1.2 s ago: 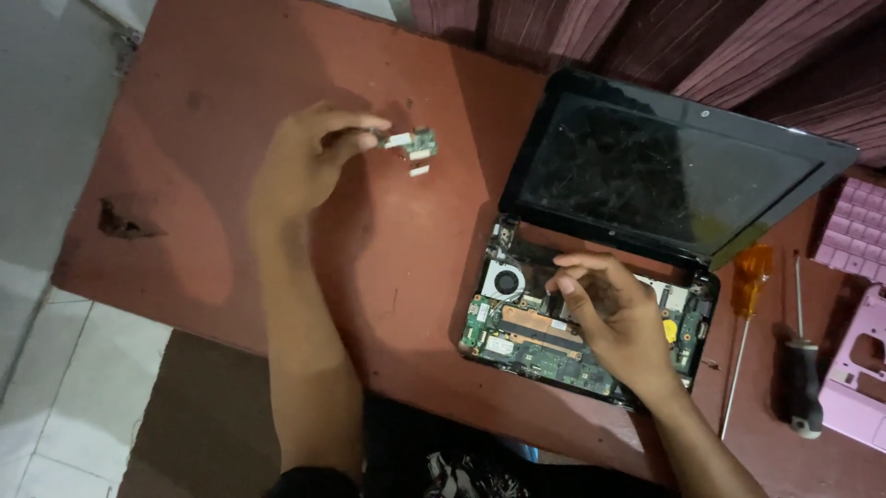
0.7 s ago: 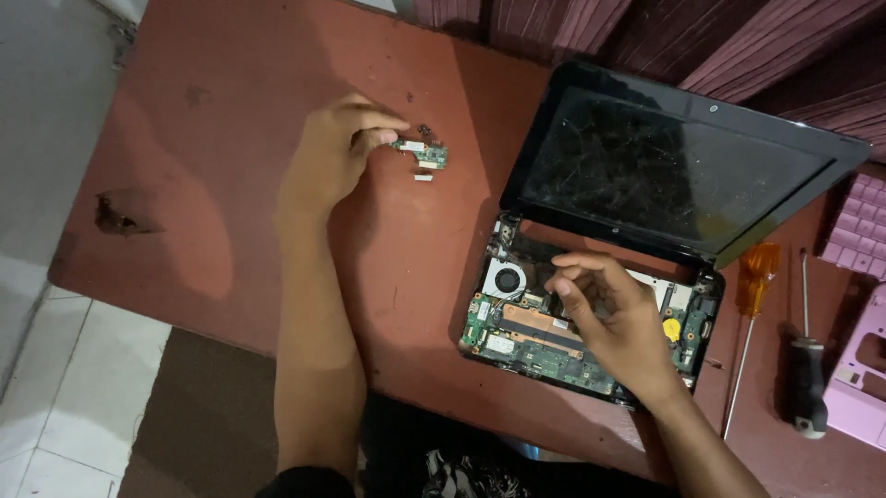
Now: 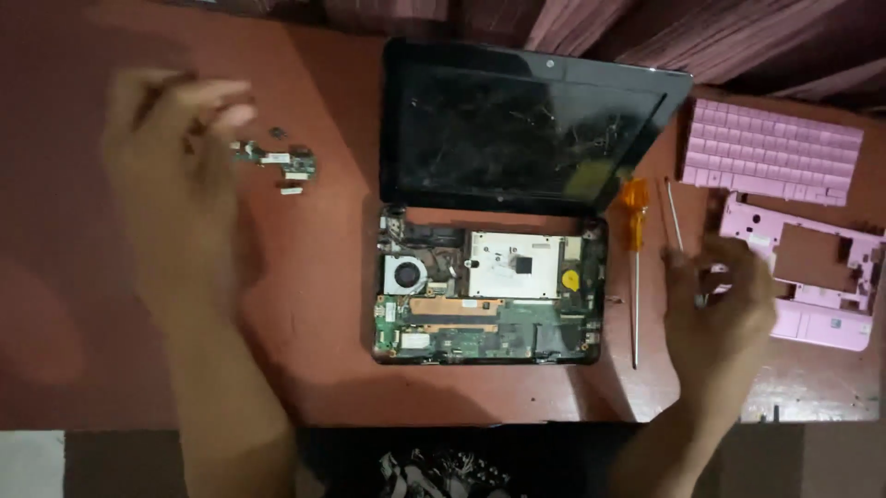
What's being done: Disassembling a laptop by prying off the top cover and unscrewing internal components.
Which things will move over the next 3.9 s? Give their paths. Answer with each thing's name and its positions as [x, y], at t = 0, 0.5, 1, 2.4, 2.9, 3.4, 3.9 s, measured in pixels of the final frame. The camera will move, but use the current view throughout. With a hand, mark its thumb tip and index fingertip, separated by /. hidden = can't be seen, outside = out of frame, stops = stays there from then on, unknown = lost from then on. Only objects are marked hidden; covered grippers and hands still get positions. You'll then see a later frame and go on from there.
yellow coin cell battery: [570, 279] [570, 279] [570, 279] [559, 260] [293, 136] [304, 125] [304, 125]
left hand: [251, 113]/[247, 93] [536, 238]/[540, 238] [554, 265]/[556, 253] [467, 225]/[472, 217] [116, 68]/[86, 54] [120, 66]/[92, 53] [411, 168]/[426, 166]
right hand: [672, 251]/[707, 243] [631, 231]/[664, 242] [579, 287]/[582, 271] [559, 292]/[570, 272] [301, 160]/[296, 144] [305, 169]/[285, 154] [604, 285]/[601, 257]

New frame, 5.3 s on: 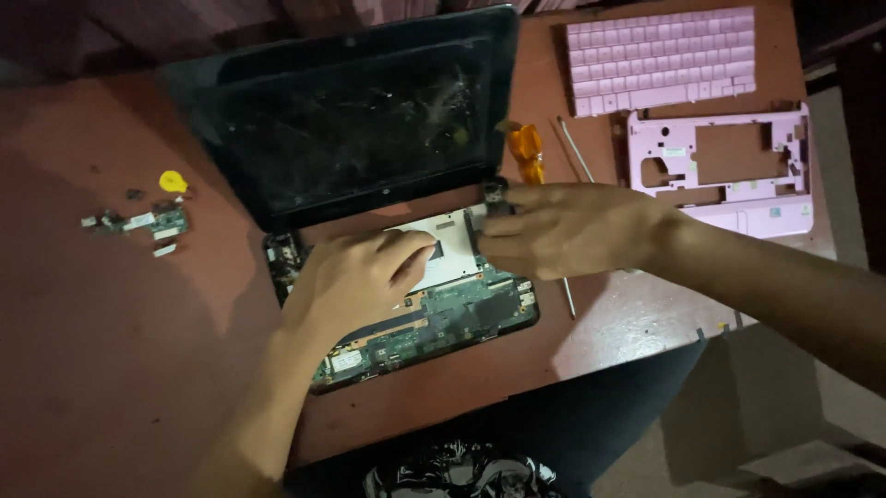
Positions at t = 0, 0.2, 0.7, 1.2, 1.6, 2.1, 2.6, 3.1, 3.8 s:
left hand: [418, 239]/[413, 257] [418, 240]/[417, 253] [427, 250]/[423, 246] [439, 243]/[441, 240] [475, 244]/[493, 247] [479, 247]/[493, 251] [473, 250]/[496, 257] [464, 251]/[495, 260] [477, 243]/[495, 258]
right hand: [562, 270]/[498, 238] [563, 217]/[494, 235] [543, 232]/[516, 249] [511, 235]/[489, 230] [502, 284]/[507, 262] [502, 276]/[508, 263] [499, 271]/[506, 263] [502, 270]/[506, 262] [503, 277]/[511, 268]

